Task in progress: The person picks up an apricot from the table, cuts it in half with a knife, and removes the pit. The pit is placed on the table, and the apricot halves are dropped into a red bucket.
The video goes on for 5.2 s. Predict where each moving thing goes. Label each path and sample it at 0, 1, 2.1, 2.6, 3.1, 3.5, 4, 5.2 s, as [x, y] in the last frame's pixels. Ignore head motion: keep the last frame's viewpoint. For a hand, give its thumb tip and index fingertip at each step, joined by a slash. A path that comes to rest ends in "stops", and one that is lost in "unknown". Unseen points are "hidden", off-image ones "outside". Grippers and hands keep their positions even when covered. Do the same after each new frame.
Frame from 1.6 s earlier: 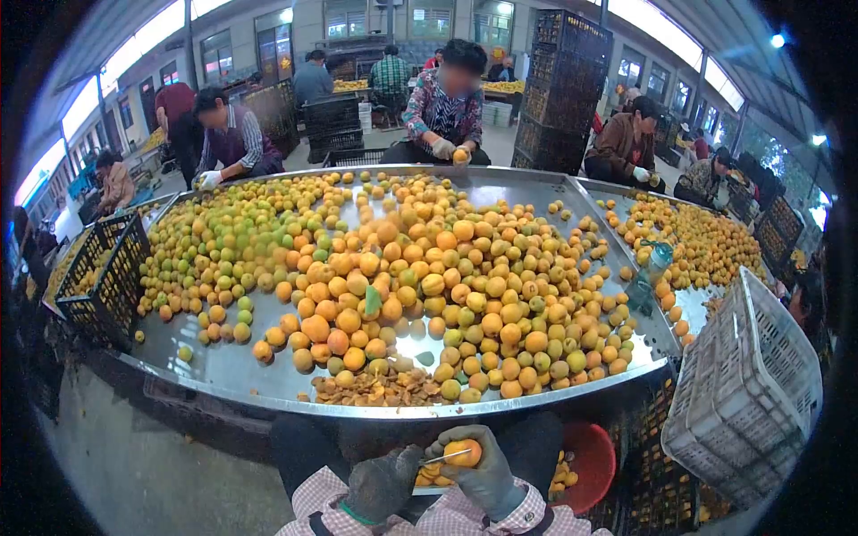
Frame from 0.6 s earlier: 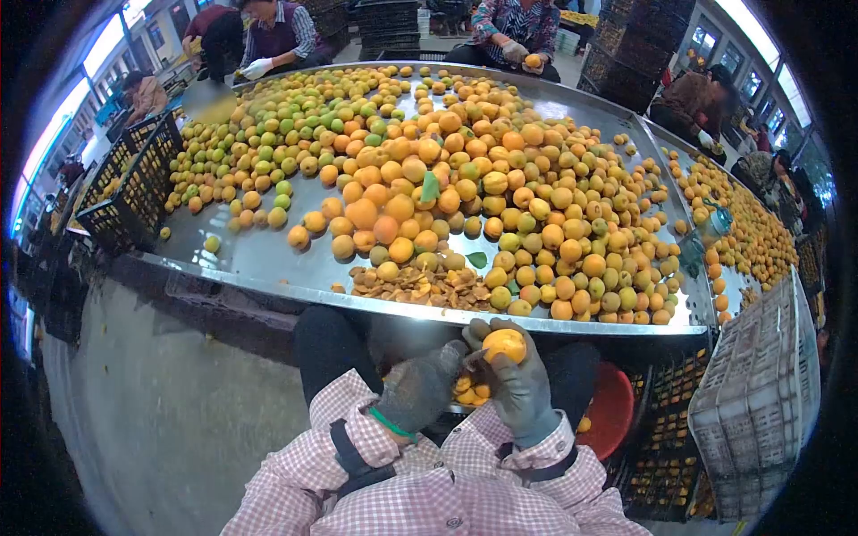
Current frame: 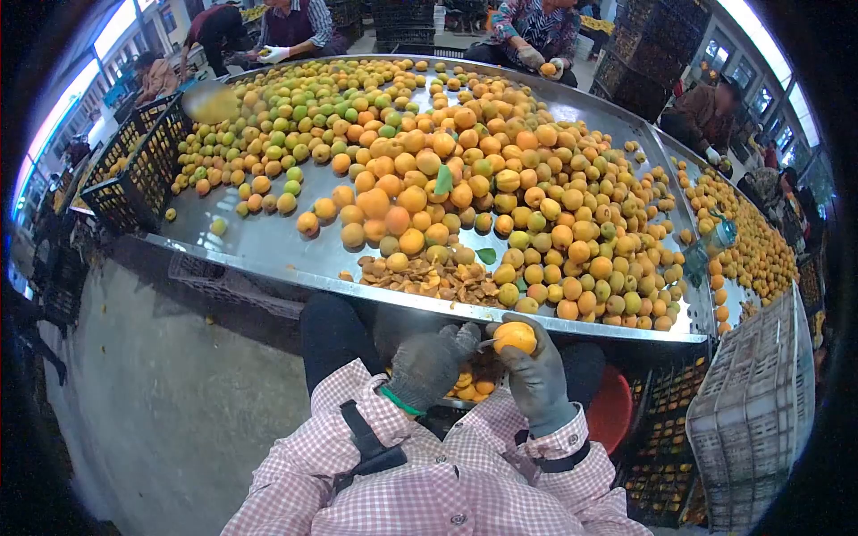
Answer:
curved knife with red handle: [480, 346] [482, 316] [474, 378] [467, 382] [460, 381] [459, 382] [466, 361] [479, 413]
orange apricot: [515, 339] [501, 318] [520, 379] [515, 377] [507, 371] [507, 375] [507, 358] [489, 398]
left hand: [460, 348]/[469, 328] [475, 349]/[470, 318] [467, 388]/[468, 362] [461, 398]/[458, 368] [449, 383]/[454, 364] [447, 389]/[456, 365] [461, 366]/[459, 357] [474, 420]/[494, 379]
right hand: [513, 338]/[504, 321] [498, 327]/[490, 305] [487, 403]/[517, 356] [484, 392]/[516, 353] [474, 388]/[503, 351] [471, 393]/[506, 352] [473, 364]/[509, 337] [482, 376]/[469, 368]

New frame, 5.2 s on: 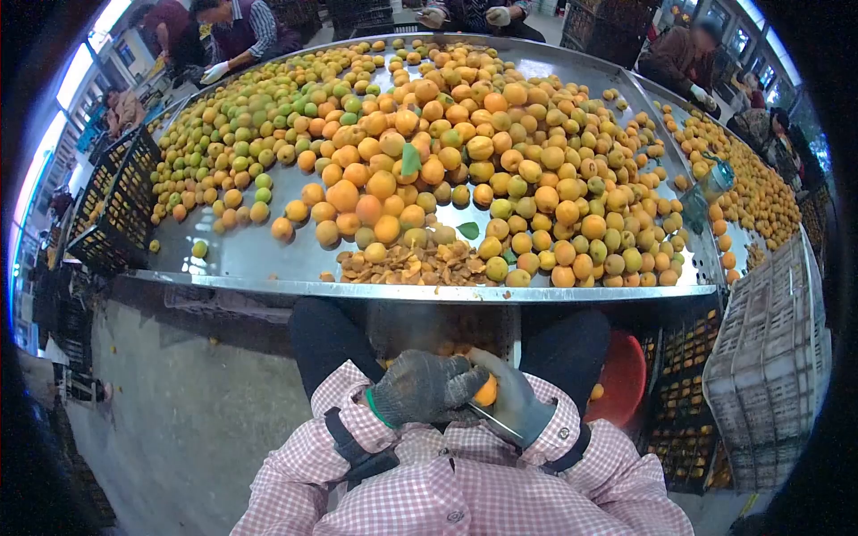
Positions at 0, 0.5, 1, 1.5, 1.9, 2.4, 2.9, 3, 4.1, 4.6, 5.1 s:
curved knife with red handle: [473, 406] [450, 374] [446, 365] [430, 326] [418, 314] [370, 300] [360, 310] [361, 311] [378, 333] [382, 311] [394, 278]
orange apricot: [483, 389] [471, 363] [461, 360] [489, 349] [451, 399] [460, 378] [465, 383] [464, 384] [468, 393] [464, 394] [462, 366]
left hand: [470, 412]/[484, 368] [471, 392]/[469, 339] [484, 385]/[477, 341] [452, 342]/[436, 309] [438, 332]/[448, 309] [398, 287]/[410, 285] [385, 295]/[389, 309] [384, 297]/[390, 310] [413, 323]/[417, 343] [418, 302]/[429, 312] [449, 279]/[451, 283]
right hand: [472, 366]/[458, 359] [482, 329]/[457, 333] [448, 368]/[455, 350] [508, 316]/[473, 330] [448, 380]/[427, 375] [464, 372]/[452, 347] [451, 391]/[448, 367] [450, 392]/[448, 366] [450, 406]/[450, 378] [437, 409]/[447, 372] [456, 368]/[452, 349]

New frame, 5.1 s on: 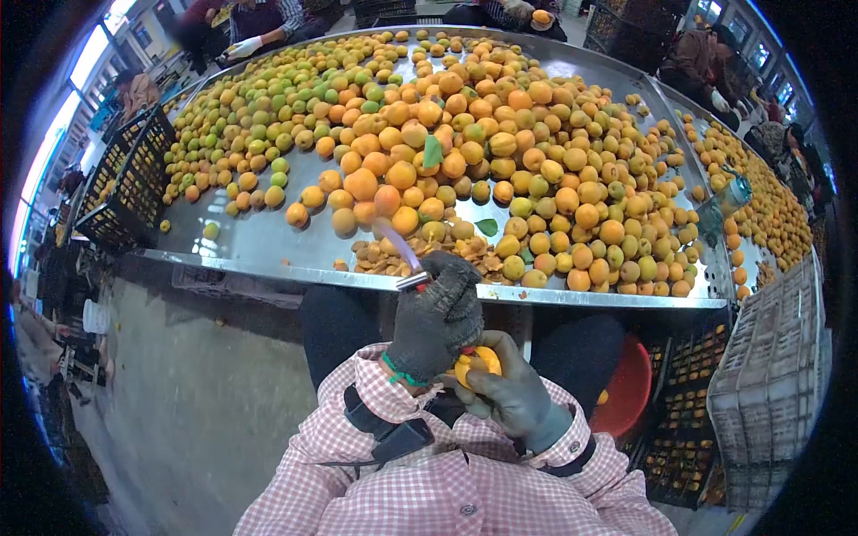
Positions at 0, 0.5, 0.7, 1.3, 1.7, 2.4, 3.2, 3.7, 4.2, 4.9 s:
curved knife with red handle: [414, 272] [387, 227] [354, 213] [393, 306] [427, 319] [411, 324] [440, 330] [464, 334] [477, 343] [494, 356]
orange apricot: [477, 366] [476, 306] [474, 276] hidden hidden hidden hidden hidden hidden hidden
yellow-orange apricot: hidden hidden hidden hidden hidden hidden [477, 355] [532, 351] [509, 370] [516, 371]
left hand: [471, 277]/[472, 280] [442, 212]/[436, 215] [407, 204]/[394, 195] [426, 309]/[425, 314] [457, 334]/[453, 333] [441, 334]/[443, 333] [452, 317]/[443, 308] [499, 362]/[485, 330] [480, 356]/[477, 340] [498, 377]/[482, 350]
right hand: [472, 367]/[467, 347] [492, 269]/[475, 282] [488, 249]/[466, 270] [562, 242]/[572, 215] [579, 239]/[576, 211] [501, 229]/[503, 201] [465, 353]/[459, 332] [553, 316]/[516, 319] [483, 369]/[493, 334] [510, 359]/[502, 350]

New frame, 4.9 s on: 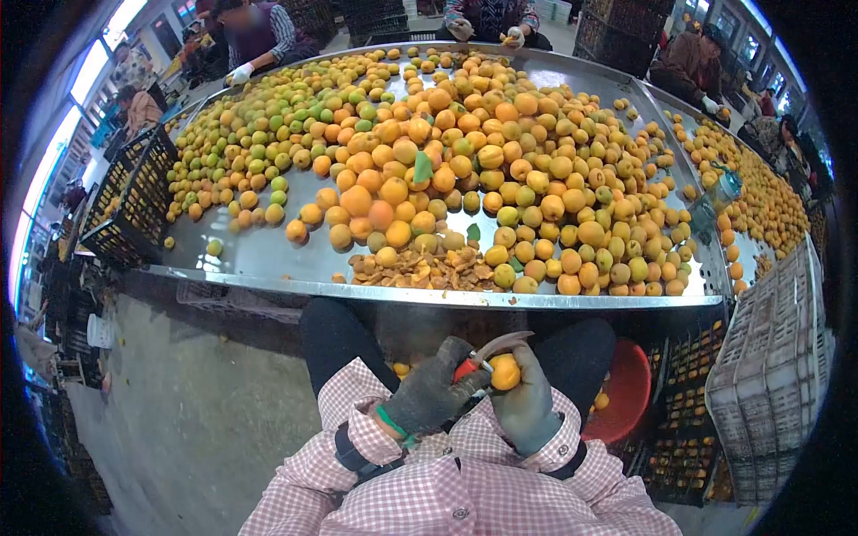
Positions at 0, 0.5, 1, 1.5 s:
curved knife with red handle: [481, 358] [474, 364] [489, 389] [475, 372]
left hand: [485, 377]/[469, 353] [472, 385]/[458, 356] [482, 398]/[480, 374] [481, 402]/[480, 377]
right hand: [497, 360]/[490, 352] [487, 385]/[494, 349] [492, 390]/[502, 357] [501, 397]/[502, 360]

